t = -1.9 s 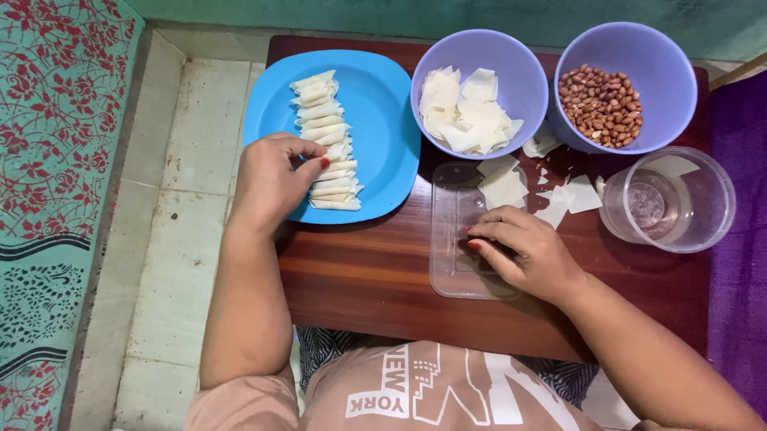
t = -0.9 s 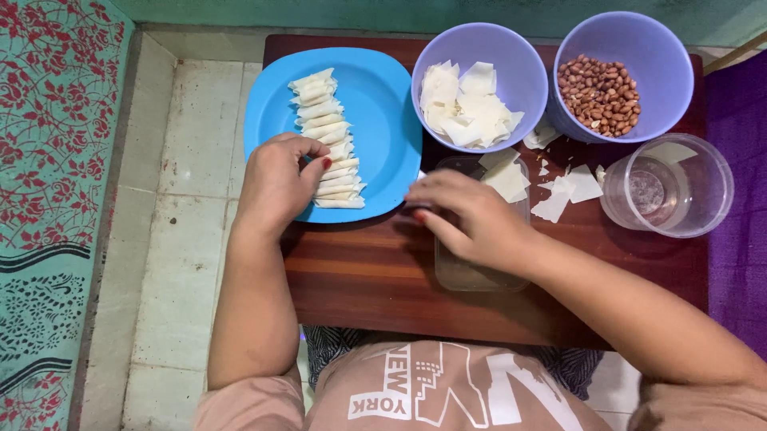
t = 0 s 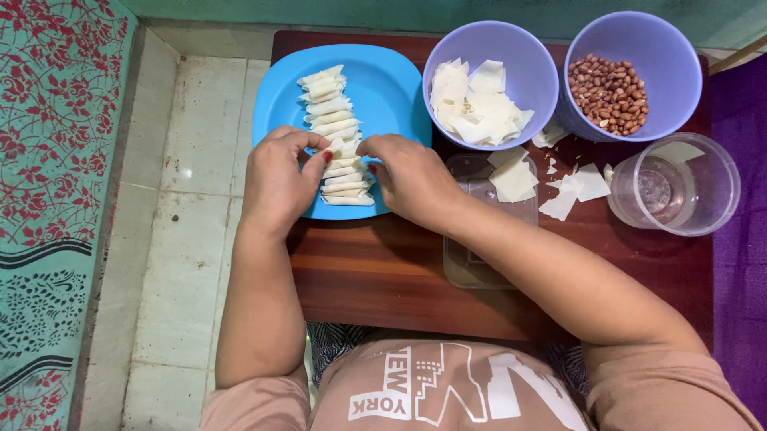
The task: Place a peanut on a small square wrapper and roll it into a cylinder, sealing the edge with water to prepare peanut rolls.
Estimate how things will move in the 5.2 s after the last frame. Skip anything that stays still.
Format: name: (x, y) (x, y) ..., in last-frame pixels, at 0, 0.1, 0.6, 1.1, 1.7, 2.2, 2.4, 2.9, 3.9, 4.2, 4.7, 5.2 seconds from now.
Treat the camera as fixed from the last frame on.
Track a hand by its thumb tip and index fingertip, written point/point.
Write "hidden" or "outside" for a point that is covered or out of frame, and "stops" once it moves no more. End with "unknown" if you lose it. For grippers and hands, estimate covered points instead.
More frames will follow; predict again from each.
left hand: (324, 155)/(326, 147) (330, 155)/(334, 147) (336, 162)/(341, 156) (334, 157)/(344, 151) (339, 159)/(341, 154) (338, 160)/(340, 157) (338, 161)/(340, 157) (338, 162)/(340, 158) (374, 150)/(345, 115) (394, 169)/(362, 122) (385, 163)/(361, 120) (364, 147)/(334, 97)
right hand: (379, 163)/(363, 152) (377, 166)/(361, 161) (366, 185)/(359, 169) (356, 185)/(351, 162) (368, 199)/(360, 163) (490, 230)/(481, 195) (509, 218)/(507, 189) (511, 207)/(509, 188) (513, 209)/(510, 193) (514, 211)/(511, 195) (517, 214)/(513, 199) (523, 213)/(521, 199)

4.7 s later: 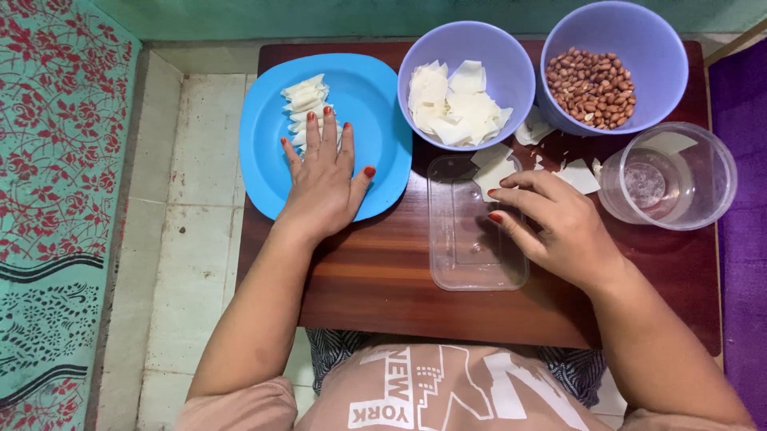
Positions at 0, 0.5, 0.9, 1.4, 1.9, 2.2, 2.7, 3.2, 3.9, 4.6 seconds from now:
small square white wrapper: (493, 177) (493, 177) (493, 177) (493, 177) (493, 177) (493, 177) (493, 177) (470, 177) (478, 166) (482, 180)
left hand: (371, 166)/(347, 127) (345, 152)/(317, 106) (305, 247)/(295, 202) (483, 391)/(498, 381) (497, 353)/(504, 352) (482, 291)/(501, 291) (463, 228)/(469, 209) (435, 205)/(451, 190) (451, 214)/(455, 197) (452, 217)/(460, 182)
right hand: (498, 211)/(493, 196) (503, 210)/(500, 196) (509, 205)/(507, 194) (509, 193)/(499, 178) (459, 225)/(473, 198) (473, 203)/(474, 199) (471, 188)/(472, 186) (470, 190)/(476, 174) (483, 180)/(473, 180) (465, 205)/(466, 178)

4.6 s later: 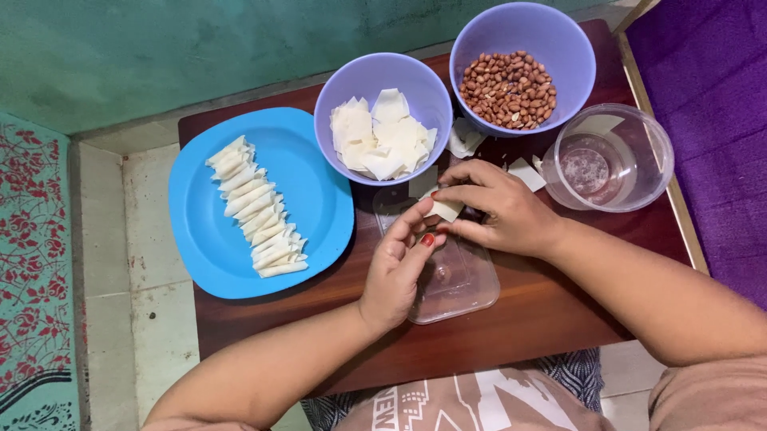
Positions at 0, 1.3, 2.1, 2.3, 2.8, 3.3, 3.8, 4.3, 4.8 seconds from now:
small square white wrapper: (445, 207) (448, 195) (444, 176) (443, 185) (448, 230) (446, 237) (444, 237) (449, 244) (449, 245)
left hand: (431, 237)/(430, 201) (445, 251)/(444, 213) (439, 233)/(440, 220) (433, 231)/(430, 209) (436, 228)/(434, 227) (436, 224)/(436, 233) (430, 226)/(434, 239) (437, 226)/(440, 230) (432, 227)/(430, 237)
right hand: (441, 222)/(435, 197) (464, 176)/(454, 185) (462, 180)/(459, 170) (460, 183)/(460, 172) (454, 208)/(445, 211) (443, 212)/(440, 226) (445, 214)/(451, 234) (444, 221)/(446, 222) (445, 216)/(445, 225)

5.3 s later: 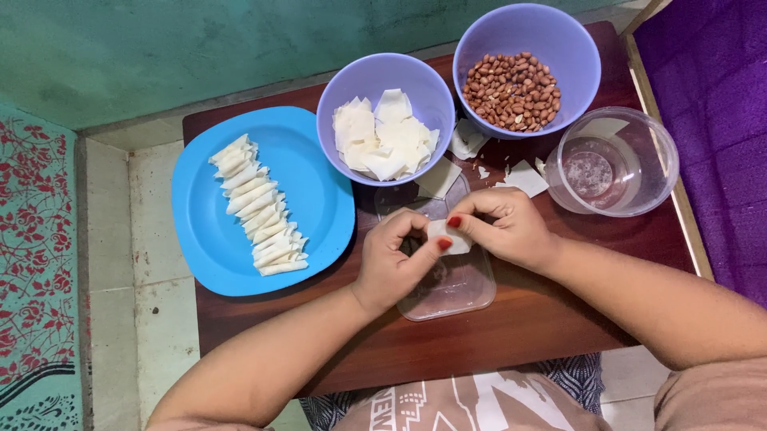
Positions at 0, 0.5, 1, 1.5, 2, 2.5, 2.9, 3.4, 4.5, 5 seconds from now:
small square white wrapper: (448, 236) (443, 216) (449, 237) (453, 237) (449, 239) (439, 219) (454, 240) (451, 237) (454, 240) (438, 230)
left hand: (450, 236)/(432, 240) (437, 222)/(436, 227) (442, 230)/(443, 232) (442, 228)/(440, 231) (432, 225)/(426, 235) (431, 222)/(426, 226) (446, 230)/(447, 228) (447, 228)/(445, 229) (448, 230)/(446, 235) (448, 225)/(442, 225)
right hand: (444, 218)/(450, 231) (456, 197)/(442, 217) (442, 231)/(445, 227) (449, 206)/(439, 217) (444, 225)/(451, 225) (449, 214)/(455, 215) (445, 227)/(451, 221) (448, 213)/(441, 221) (447, 221)/(452, 232) (450, 224)/(448, 224)

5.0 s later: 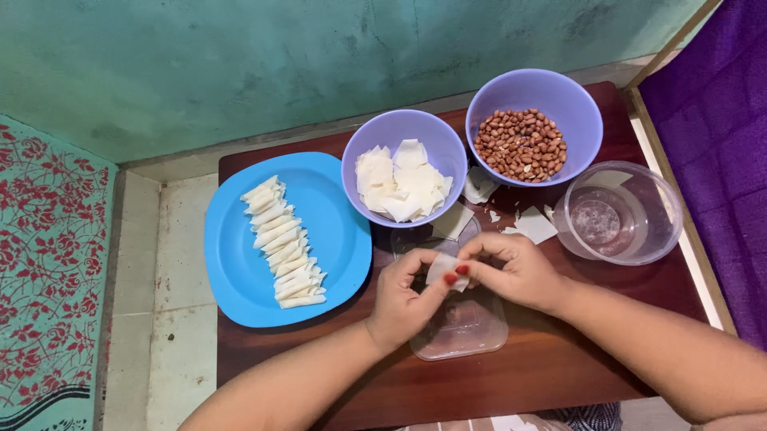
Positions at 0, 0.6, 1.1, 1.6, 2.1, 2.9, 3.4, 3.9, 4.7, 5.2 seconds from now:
small square white wrapper: (447, 271) (465, 281) (457, 272) (461, 283) (466, 279) (461, 273) (463, 283) (456, 277) (460, 265) (462, 279)
left hand: (456, 267)/(450, 266) (464, 281)/(459, 284) (454, 278)/(453, 277) (458, 278)/(456, 283) (459, 278)/(460, 275) (452, 277)/(453, 281) (456, 274)/(452, 280) (452, 275)/(446, 280) (453, 275)/(449, 280) (459, 280)/(454, 288)
right hand: (459, 265)/(456, 264) (462, 262)/(463, 275) (472, 257)/(468, 261) (459, 279)/(461, 274) (471, 263)/(468, 269) (470, 259)/(462, 260) (457, 268)/(454, 275) (458, 264)/(456, 263) (461, 253)/(462, 275) (459, 258)/(458, 273)

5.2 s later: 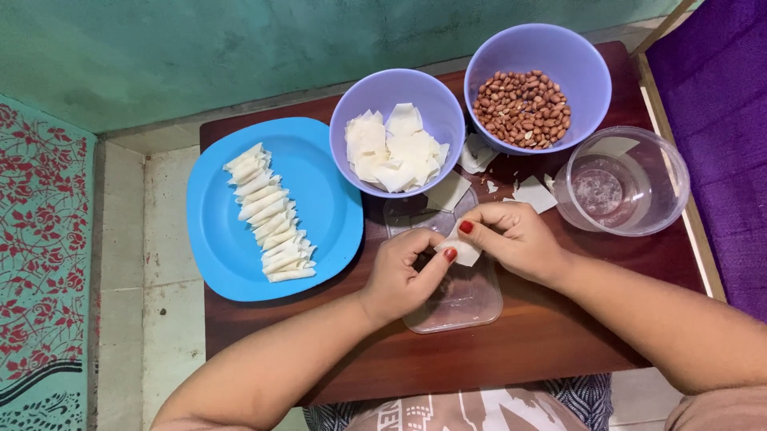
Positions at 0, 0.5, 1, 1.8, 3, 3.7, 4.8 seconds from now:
left hand: (455, 249)/(450, 257) (449, 241)/(451, 255) (444, 237)/(444, 240) (450, 236)/(446, 234) (436, 235)/(435, 246) (453, 250)/(436, 212) (447, 250)/(455, 244)
right hand: (456, 227)/(455, 243) (455, 226)/(453, 243) (452, 241)/(452, 245) (454, 233)/(451, 238) (452, 234)/(453, 238) (460, 224)/(454, 200) (486, 204)/(467, 195)

